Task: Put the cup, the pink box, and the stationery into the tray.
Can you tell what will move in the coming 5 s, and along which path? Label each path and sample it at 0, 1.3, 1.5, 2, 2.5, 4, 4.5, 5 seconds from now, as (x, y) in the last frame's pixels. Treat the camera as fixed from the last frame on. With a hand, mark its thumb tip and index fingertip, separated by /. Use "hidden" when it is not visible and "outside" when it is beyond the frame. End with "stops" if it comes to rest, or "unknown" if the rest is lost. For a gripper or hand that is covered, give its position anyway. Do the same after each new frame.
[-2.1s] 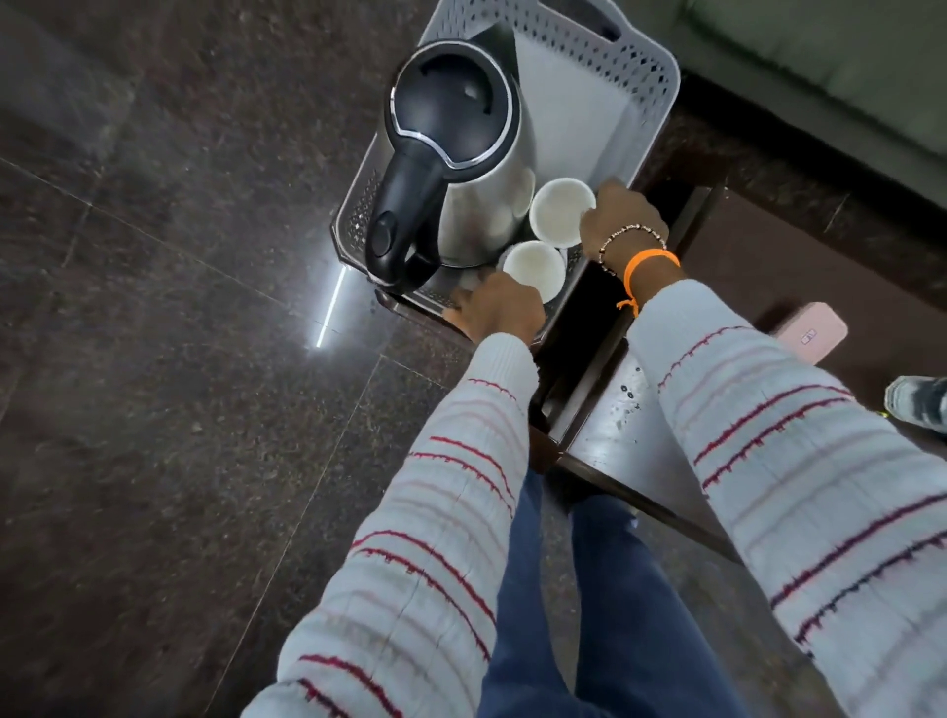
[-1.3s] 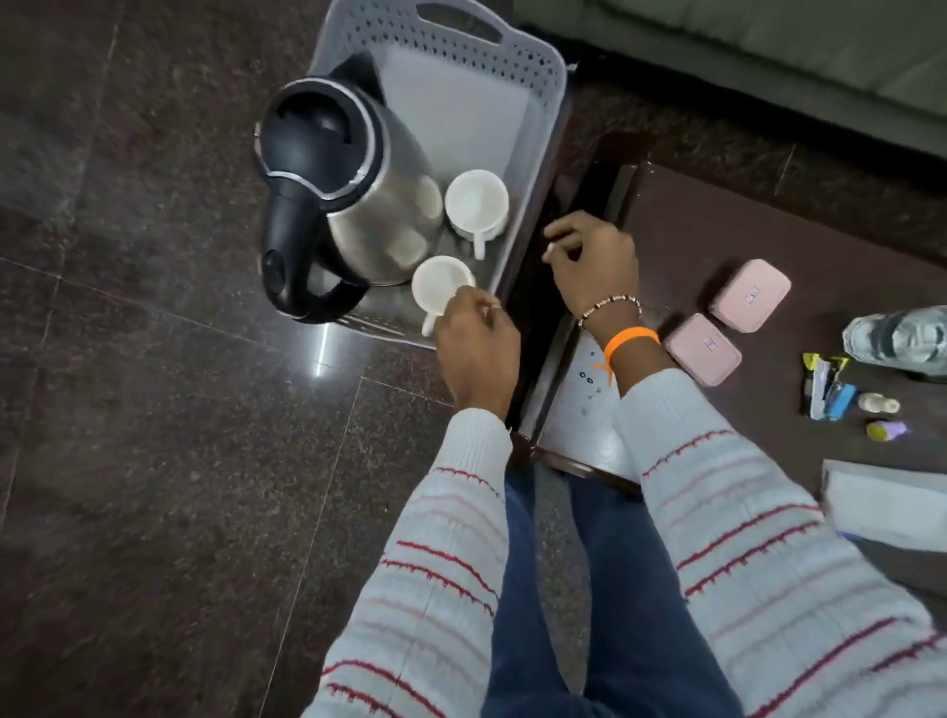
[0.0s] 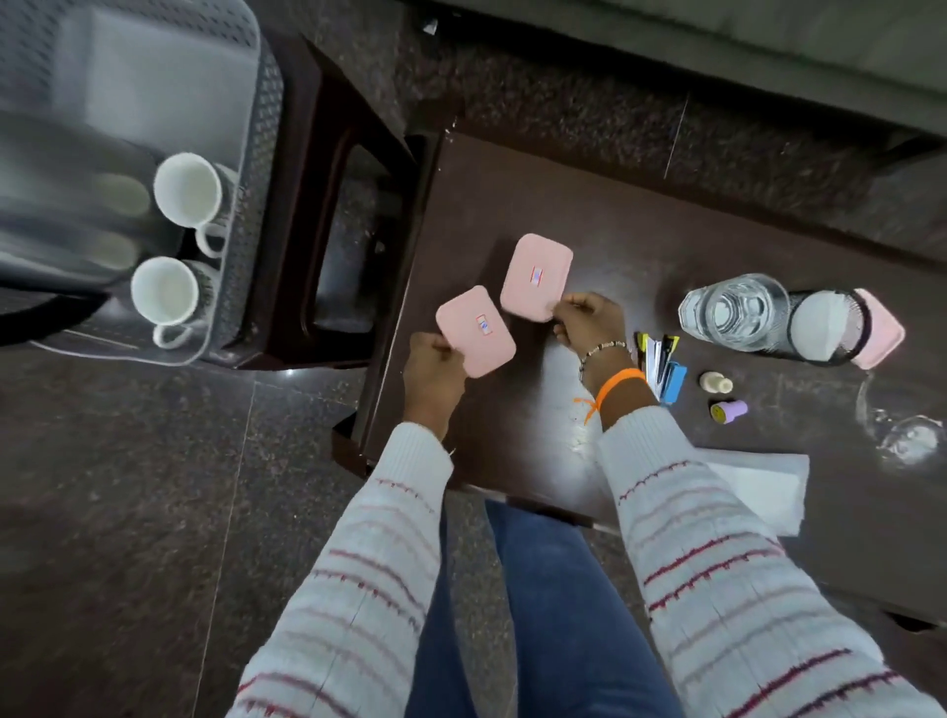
pink box: (475, 330) (141, 80) (172, 132) (188, 137) (207, 144) hidden hidden hidden
pink box: (536, 277) (199, 84) stops
yellow and silver staplers: (654, 360) (654, 360) (654, 360) (654, 360) (654, 360) (537, 354) (155, 184) (109, 31)
blue stapler: (673, 382) (673, 382) (673, 382) (673, 382) (673, 382) (586, 376) (299, 234) (232, 151)
left hand: (456, 354)/(452, 346) (142, 60)/(177, 87) (142, 66)/(174, 75) (173, 156)/(193, 134) (532, 380)/(555, 388) (538, 394)/(525, 365) (166, 244)/(161, 180) (114, 78)/(116, 31)
right hand: (554, 307)/(554, 301) (241, 118)/(248, 112) (242, 120)/(252, 113) (295, 199)/(279, 188) (597, 392)/(585, 378) (595, 387)/(594, 367) (309, 257)/(278, 215) (239, 176)/(216, 124)

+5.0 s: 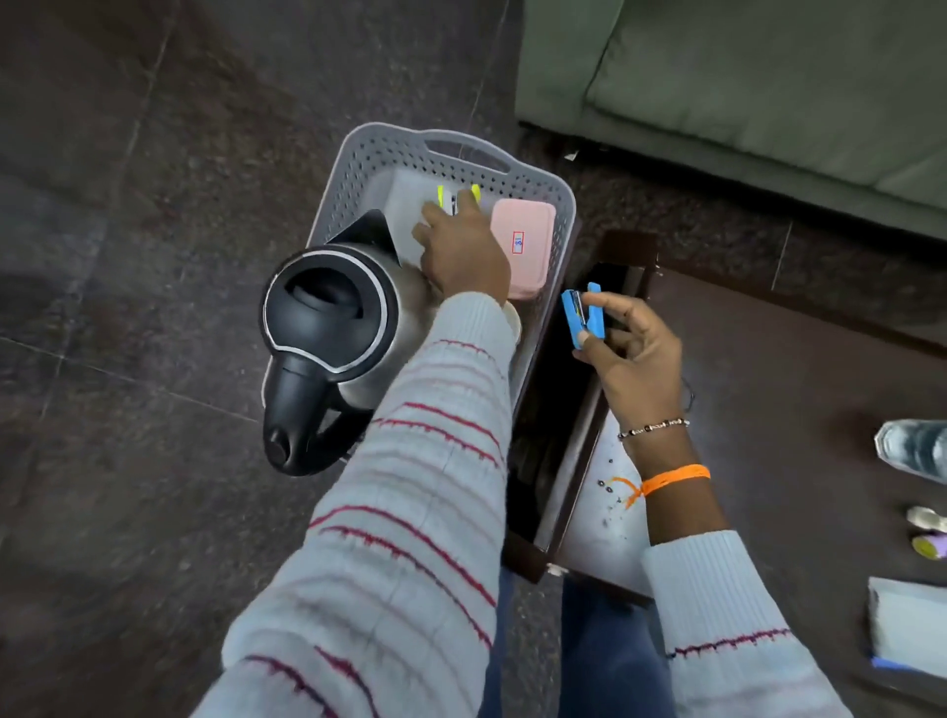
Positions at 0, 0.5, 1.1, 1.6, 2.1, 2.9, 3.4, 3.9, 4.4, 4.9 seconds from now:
yellow and silver staplers: (457, 203) hidden hidden (468, 256) stops
blue stapler: (583, 314) (521, 192) (485, 208) stops
small cream stamp: (926, 518) (926, 518) (926, 518) (926, 518) (926, 518) (893, 526) (758, 503) (515, 313) (467, 284) (426, 259)
small purple stamp: (929, 545) (929, 545) (929, 545) (929, 545) (929, 545) (916, 560) (828, 512) (602, 322) (542, 189) hidden
left hand: (463, 242)/(461, 203) (469, 241)/(468, 221) (479, 243)/(484, 203) (681, 420)/(700, 410) (915, 555)/(927, 555) (906, 526)/(914, 529) (784, 521)/(795, 509) (523, 334)/(531, 301) (466, 245)/(465, 224) (601, 339)/(620, 322)
right hand: (579, 332)/(585, 296) (553, 214)/(524, 182) (548, 200)/(523, 182) (728, 426)/(723, 414) outside (934, 566)/(912, 545) (829, 523)/(823, 505) (605, 331)/(601, 314) (557, 189)/(555, 166) (660, 324)/(649, 313)

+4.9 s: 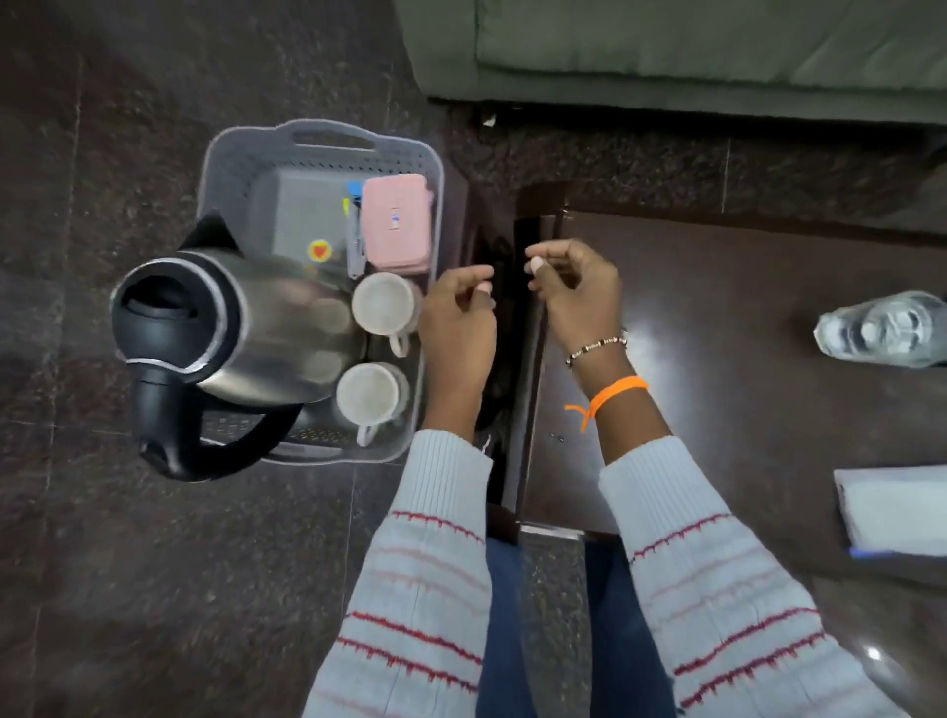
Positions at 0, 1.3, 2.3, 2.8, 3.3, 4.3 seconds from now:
pink box: hidden outside (901, 395) (597, 333) (351, 201) (307, 195)
left hand: (480, 291)/(494, 271) (925, 413)/outside (798, 422)/(825, 416) (468, 395)/(483, 381) (379, 355)/(380, 331) (381, 355)/(386, 334)
right hand: (537, 265)/(523, 256) outside (919, 437)/(938, 440) (636, 345)/(655, 350) (388, 183)/(380, 178) (367, 181)/(347, 173)

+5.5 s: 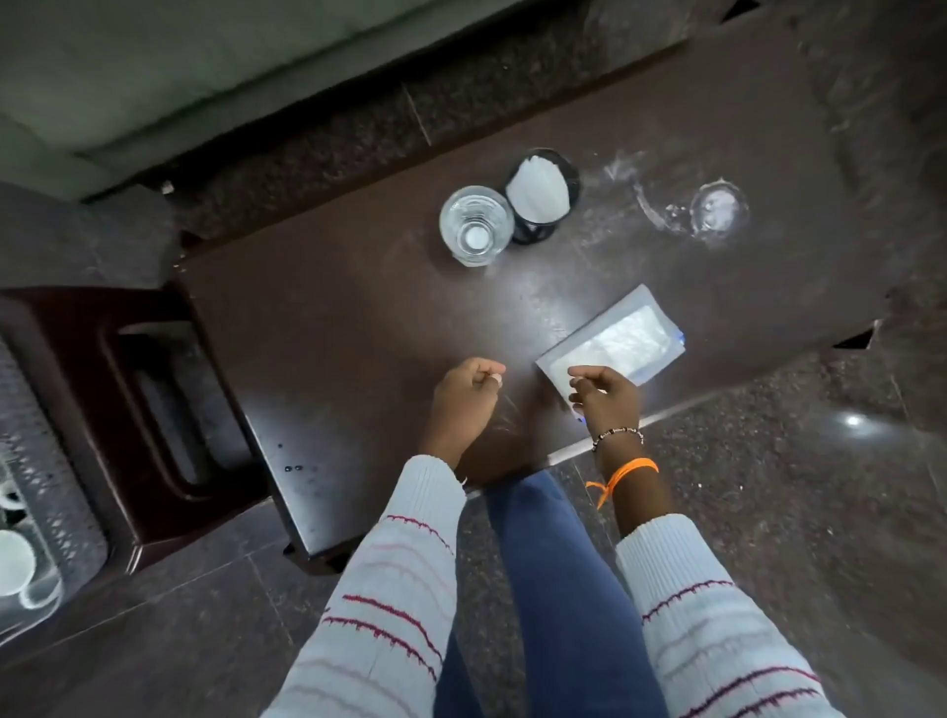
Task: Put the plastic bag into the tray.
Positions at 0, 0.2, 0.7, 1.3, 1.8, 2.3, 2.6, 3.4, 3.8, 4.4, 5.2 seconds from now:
plastic zip bag: (616, 346) (616, 346) (614, 336) (436, 410) (240, 455) outside outside outside outside outside hidden
left hand: (492, 380)/(508, 372) (532, 374)/(543, 368) (534, 378)/(539, 367) (404, 396)/(397, 379) (204, 479)/(204, 451) outside outside outside outside (199, 447)/(200, 429) (498, 259)/(442, 249)
right hand: (577, 386)/(565, 376) (616, 395)/(628, 392) (590, 358)/(613, 369) (468, 427)/(459, 414) (316, 428)/(306, 403) outside outside outside outside (285, 419)/(275, 413) (577, 195)/(582, 170)

